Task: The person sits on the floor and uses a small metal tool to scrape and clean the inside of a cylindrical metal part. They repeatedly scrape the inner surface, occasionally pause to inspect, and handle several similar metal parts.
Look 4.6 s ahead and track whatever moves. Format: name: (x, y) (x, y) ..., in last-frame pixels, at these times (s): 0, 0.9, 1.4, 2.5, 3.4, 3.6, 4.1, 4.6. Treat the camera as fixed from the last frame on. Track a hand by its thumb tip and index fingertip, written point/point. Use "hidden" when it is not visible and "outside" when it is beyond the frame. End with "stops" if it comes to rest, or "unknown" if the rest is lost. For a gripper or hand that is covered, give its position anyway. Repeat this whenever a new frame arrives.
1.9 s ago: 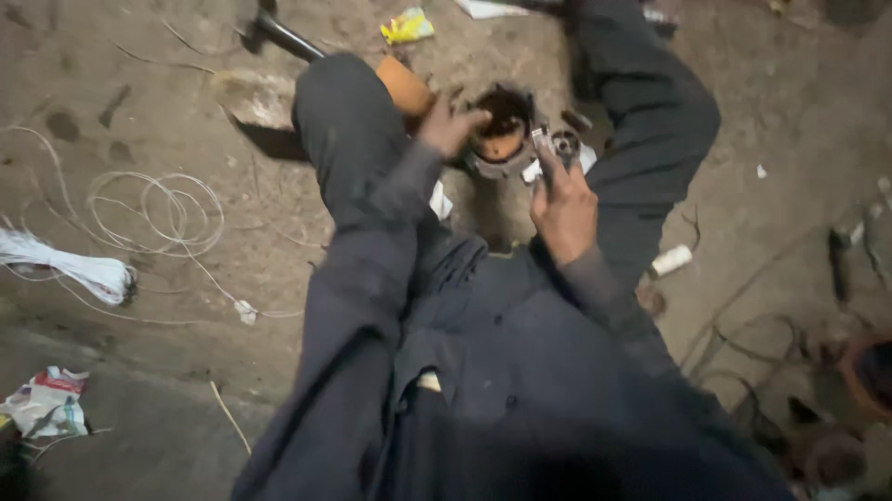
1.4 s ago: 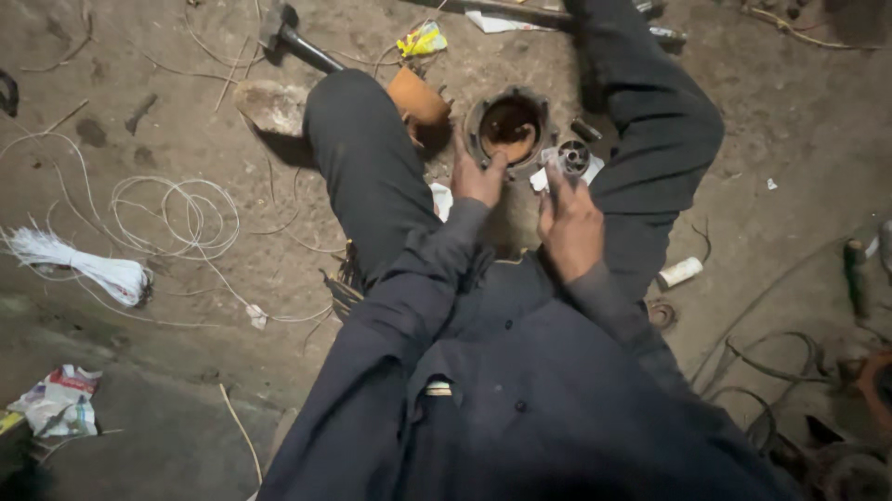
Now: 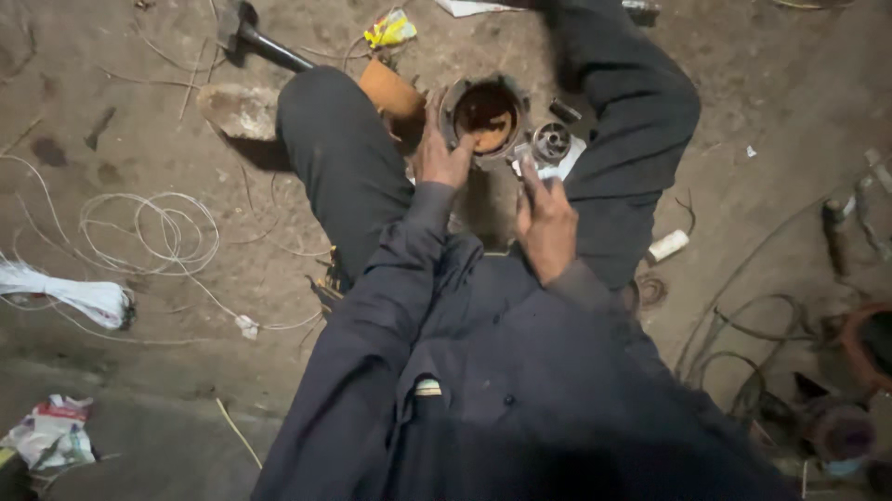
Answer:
large orange cylindrical pump housing: (484, 118) (481, 124) (487, 119) (489, 117) (446, 114) (452, 115) (551, 119) (468, 72)
small flat metal scraper: (525, 160) (538, 141) (537, 143) (551, 59) (419, 28) (425, 27) (641, 71) outside
left hand: (473, 137)/(439, 88) (465, 138)/(435, 87) (466, 129)/(450, 78) (476, 121)/(439, 101) (432, 114)/(416, 103) (442, 117)/(416, 100) (558, 131)/(526, 68) (457, 65)/(440, 38)
right hand: (525, 192)/(527, 154) (536, 172)/(538, 135) (544, 173)/(537, 137) (526, 45)/(505, 49) (401, 38)/(393, 30) (433, 55)/(384, 40) (630, 25)/(606, 41) outside

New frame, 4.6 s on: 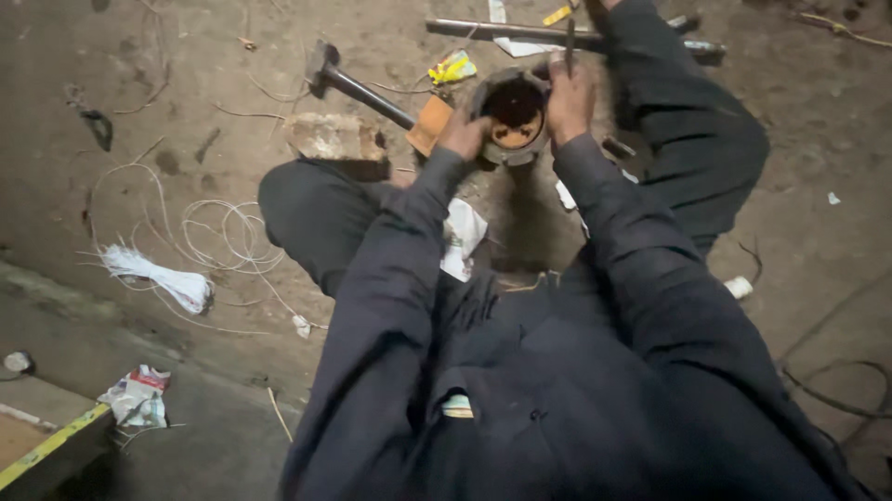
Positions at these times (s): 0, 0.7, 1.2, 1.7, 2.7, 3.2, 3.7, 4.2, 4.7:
large orange cylindrical pump housing: (511, 116) (541, 128) (547, 128) (548, 127) (548, 127) (545, 123) (538, 116) (528, 116) (528, 116)
short orange pump bowl: (431, 125) (440, 111) (432, 139) (429, 154) (435, 160) (450, 166) (440, 160) (440, 164) (445, 177)
small flat metal scraper: (570, 46) (596, 67) (614, 86) (618, 72) (609, 68) (616, 62) (604, 52) (713, 271) (682, 208)
left hand: (503, 108)/(490, 83) (459, 91)/(389, 104) (438, 129)/(409, 127) (426, 141)/(391, 126) (432, 139)/(402, 131) (447, 147)/(415, 141) (428, 131)/(391, 117) (479, 186)/(474, 162) (503, 175)/(496, 140)
right hand: (553, 15)/(546, 32) (574, 64)/(571, 53) (587, 69)/(587, 68) (587, 66)/(584, 71) (585, 64)/(587, 69) (578, 53)/(579, 54) (593, 47)/(597, 37) (748, 290)/(738, 283) (645, 372)/(646, 369)

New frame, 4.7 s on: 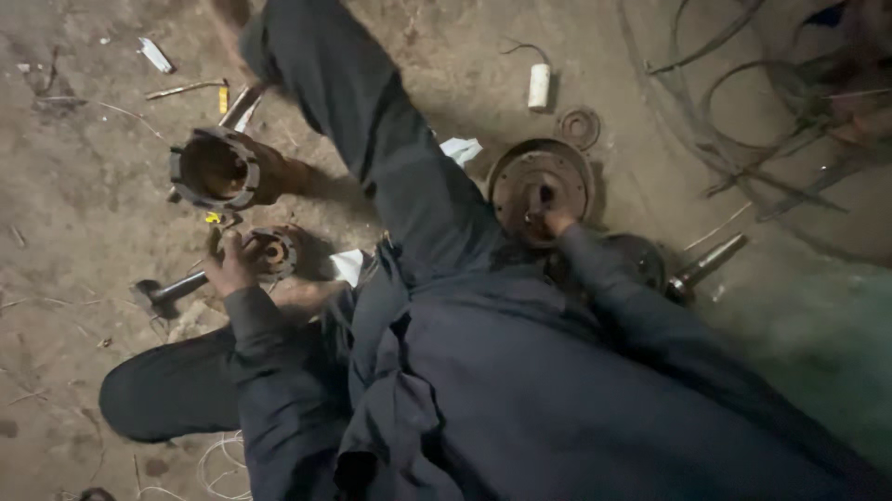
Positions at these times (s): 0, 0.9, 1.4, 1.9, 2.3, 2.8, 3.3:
small flat metal scraper: (416, 79) (286, 74) (286, 74) (286, 74) hidden hidden hidden
left hand: (228, 213)/(208, 201) (155, 227)/(126, 220) (159, 212)/(146, 211) (64, 117)/(16, 112) outside unknown
right hand: (526, 191)/(534, 187) (309, 32)/outside (266, 39)/(271, 23) outside/(260, 38) outside outside outside

